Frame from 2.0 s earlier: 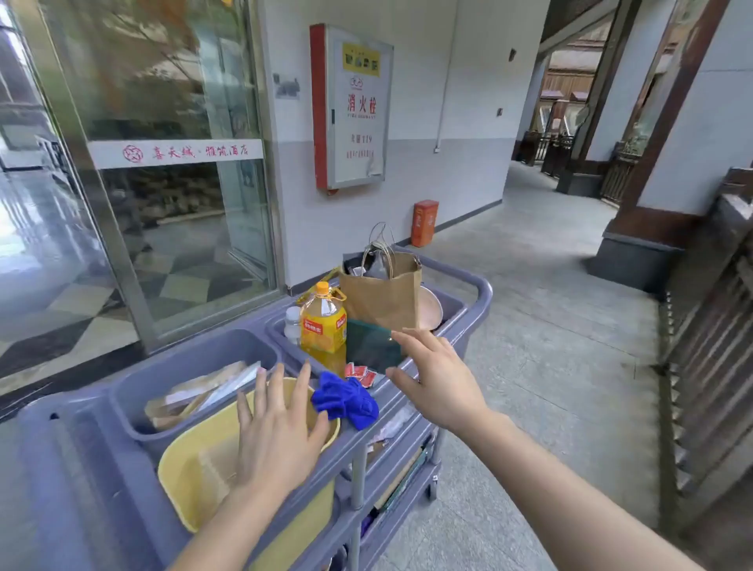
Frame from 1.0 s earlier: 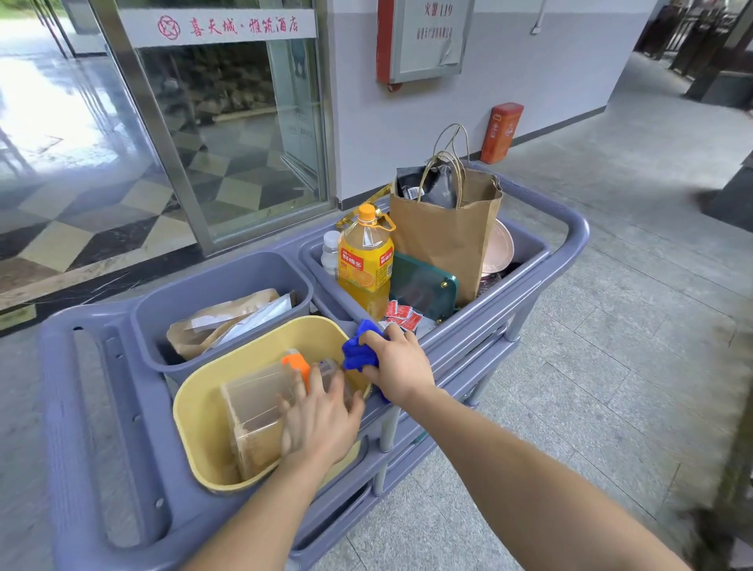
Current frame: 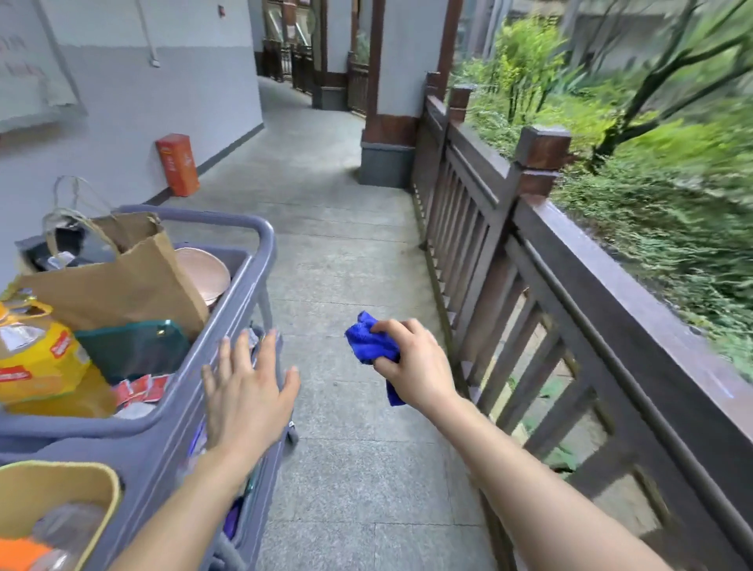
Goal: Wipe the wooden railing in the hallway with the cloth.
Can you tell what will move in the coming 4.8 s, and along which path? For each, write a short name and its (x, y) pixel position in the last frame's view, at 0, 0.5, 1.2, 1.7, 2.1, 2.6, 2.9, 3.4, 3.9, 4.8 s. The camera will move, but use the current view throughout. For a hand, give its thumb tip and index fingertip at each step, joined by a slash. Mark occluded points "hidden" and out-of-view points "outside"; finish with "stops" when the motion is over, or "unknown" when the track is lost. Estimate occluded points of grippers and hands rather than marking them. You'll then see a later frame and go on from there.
blue cloth: (373, 344) (621, 351) outside outside outside outside outside outside outside (682, 357)
left hand: (291, 374)/(268, 339) (527, 350)/(503, 313) outside outside outside outside outside outside (637, 314)/(631, 316) (634, 316)/(636, 313)
right hand: (381, 360)/(373, 330) (621, 375)/(624, 340) outside outside outside outside outside outside outside (671, 366)/(683, 350)

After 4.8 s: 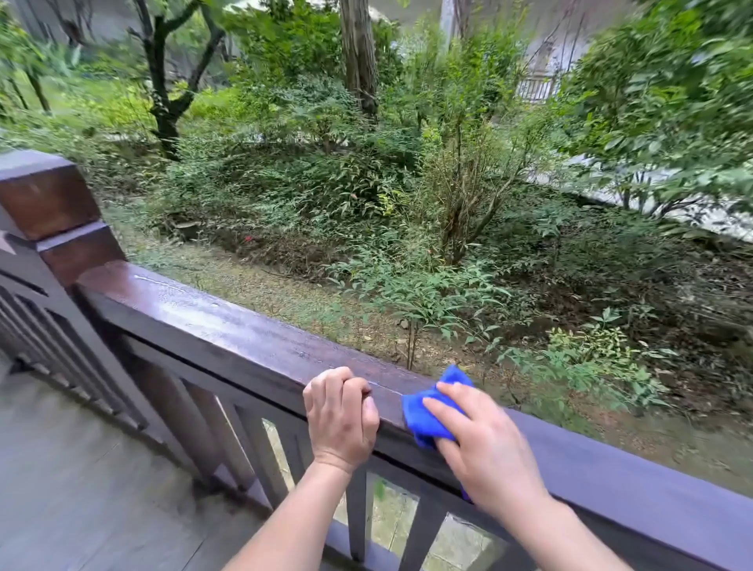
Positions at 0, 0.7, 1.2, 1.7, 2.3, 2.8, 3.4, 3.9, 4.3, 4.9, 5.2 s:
blue cloth: (435, 411) (392, 397) (344, 366) (293, 341) (297, 348) (254, 334) (201, 305) (191, 310) (191, 301) (169, 295) (155, 289)
left hand: (365, 395)/(363, 386) (331, 379)/(331, 378) (276, 350)/(276, 347) (273, 350)/(274, 346) (272, 352)/(273, 348) (182, 325)/(185, 325) (161, 304)/(165, 301) (160, 305)/(165, 304) (157, 305)/(163, 304) (109, 279)/(122, 276) (104, 269)/(117, 269)
right hand: (442, 440)/(432, 406) (399, 430)/(387, 399) (352, 380)/(345, 357) (296, 351)/(296, 336) (294, 369)/(293, 352) (265, 348)/(262, 332) (207, 319)/(209, 300) (196, 329)/(199, 309) (196, 309)/(200, 293) (173, 315)/(179, 294) (159, 304)/(165, 285)

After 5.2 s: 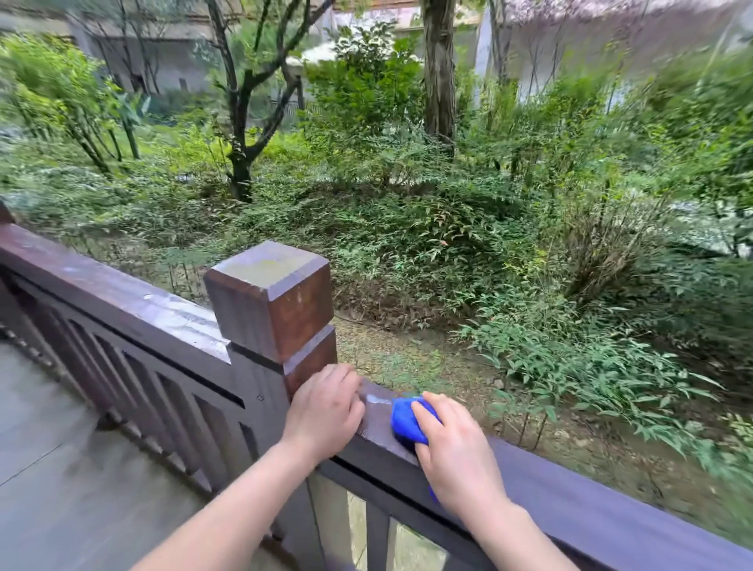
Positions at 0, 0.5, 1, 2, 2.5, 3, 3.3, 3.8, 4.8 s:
blue cloth: (412, 421) (413, 415) (375, 395) (337, 399) (376, 411) (354, 426) (360, 437) (244, 437) (152, 335)
left hand: (354, 397)/(356, 389) (298, 280)/(304, 268) (293, 278)/(299, 267) (293, 280)/(300, 268) (292, 279)/(299, 268) (295, 286)/(301, 273) (287, 338)/(288, 305) (153, 422)/(146, 381) (59, 359)/(66, 333)
right hand: (426, 447)/(421, 415) (426, 433)/(422, 409) (386, 404)/(386, 387) (345, 423)/(338, 408) (391, 432)/(379, 410) (363, 455)/(353, 434) (366, 436)/(344, 416) (255, 438)/(232, 412) (156, 343)/(152, 323)

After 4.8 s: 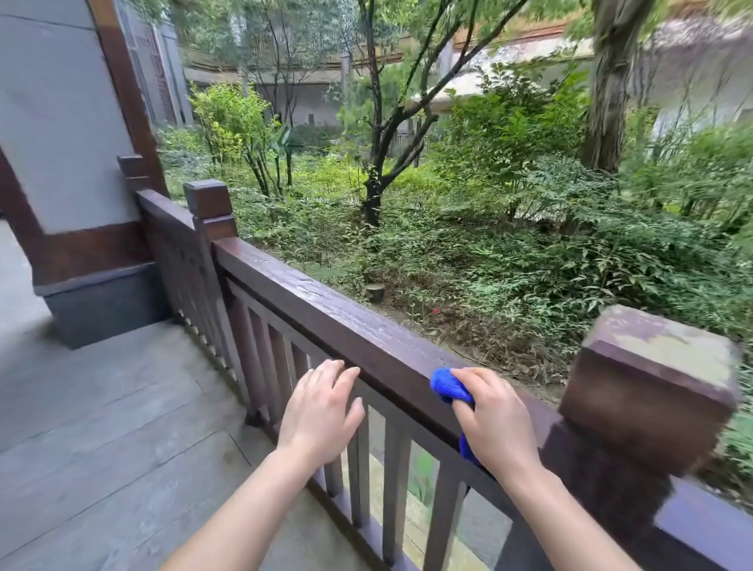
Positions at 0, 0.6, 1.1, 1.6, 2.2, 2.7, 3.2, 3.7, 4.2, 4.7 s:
blue cloth: (453, 391) (462, 369) (445, 364) (453, 367) (384, 324) (374, 327) (368, 322) (346, 303) (329, 299) (323, 292)
left hand: (356, 397)/(354, 368) (358, 323)/(357, 322) (358, 316)/(366, 309) (357, 317)/(365, 309) (353, 316)/(360, 312) (354, 318)/(360, 312) (352, 317)/(359, 312) (288, 270)/(294, 271) (285, 269)/(293, 273) (286, 276)/(291, 277)
right hand: (460, 402)/(451, 376) (464, 391)/(466, 369) (444, 381)/(451, 360) (454, 385)/(461, 368) (383, 322)/(388, 312) (371, 341)/(368, 326) (364, 336)/(361, 321) (346, 307)/(346, 297) (328, 306)/(328, 294) (322, 294)/(325, 285)

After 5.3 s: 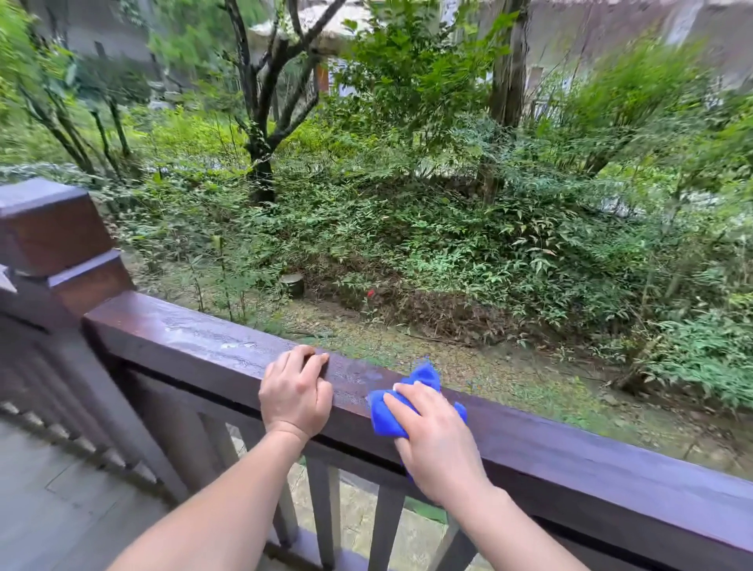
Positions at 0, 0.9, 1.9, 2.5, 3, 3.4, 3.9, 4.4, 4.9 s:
blue cloth: (407, 403) (396, 392) (291, 357) (260, 346) (224, 336) (252, 329) (222, 326) (185, 326) (147, 310)
left hand: (320, 382)/(321, 369) (320, 381)/(324, 365) (183, 321)/(191, 314) (176, 323)/(188, 319) (176, 326)/(188, 322) (178, 326)/(187, 321) (178, 314)/(187, 321) (152, 318)/(169, 308) (46, 224)/(58, 214)
right hand: (404, 441)/(391, 408) (398, 414)/(389, 389) (289, 370)/(284, 345) (258, 354)/(257, 335) (221, 341)/(223, 321) (265, 315)/(248, 292) (210, 335)/(215, 326) (180, 341)/(184, 329) (134, 308)/(151, 310)

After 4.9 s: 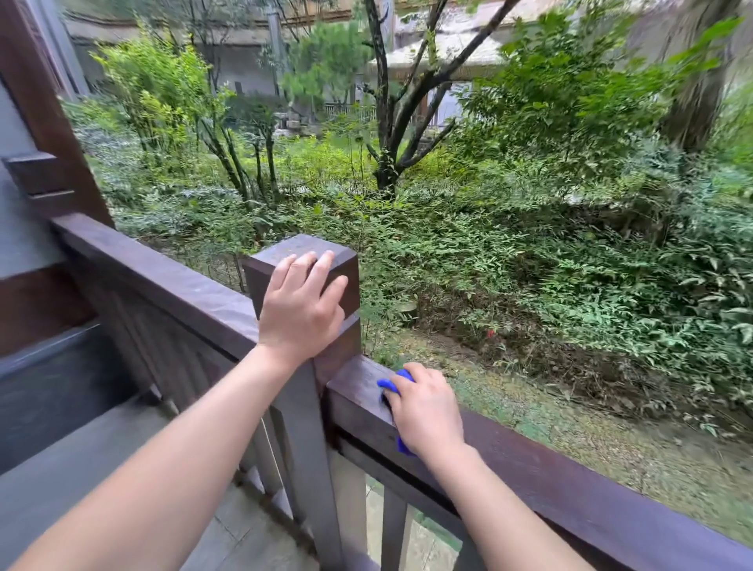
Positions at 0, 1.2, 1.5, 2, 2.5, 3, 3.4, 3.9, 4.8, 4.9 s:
blue cloth: (398, 391) (371, 383) (373, 387) (382, 399) (474, 429) (542, 464) (613, 503) (516, 460) (639, 496) (652, 495)
left hand: (328, 291)/(334, 278) (333, 284)/(339, 276) (334, 283)/(340, 276) (332, 283)/(339, 277) (333, 282)/(340, 277) (341, 302)/(341, 289) (338, 306)/(328, 289) (346, 309)/(334, 289) (418, 356)/(407, 324) (464, 386)/(454, 344)
right hand: (388, 389)/(396, 388) (355, 406)/(354, 389) (362, 414)/(360, 400) (377, 406)/(373, 394) (479, 411)/(476, 403) (540, 444)/(540, 435) (612, 488)/(602, 466) (498, 445)/(503, 439) (631, 466)/(631, 454) (644, 465)/(648, 447)

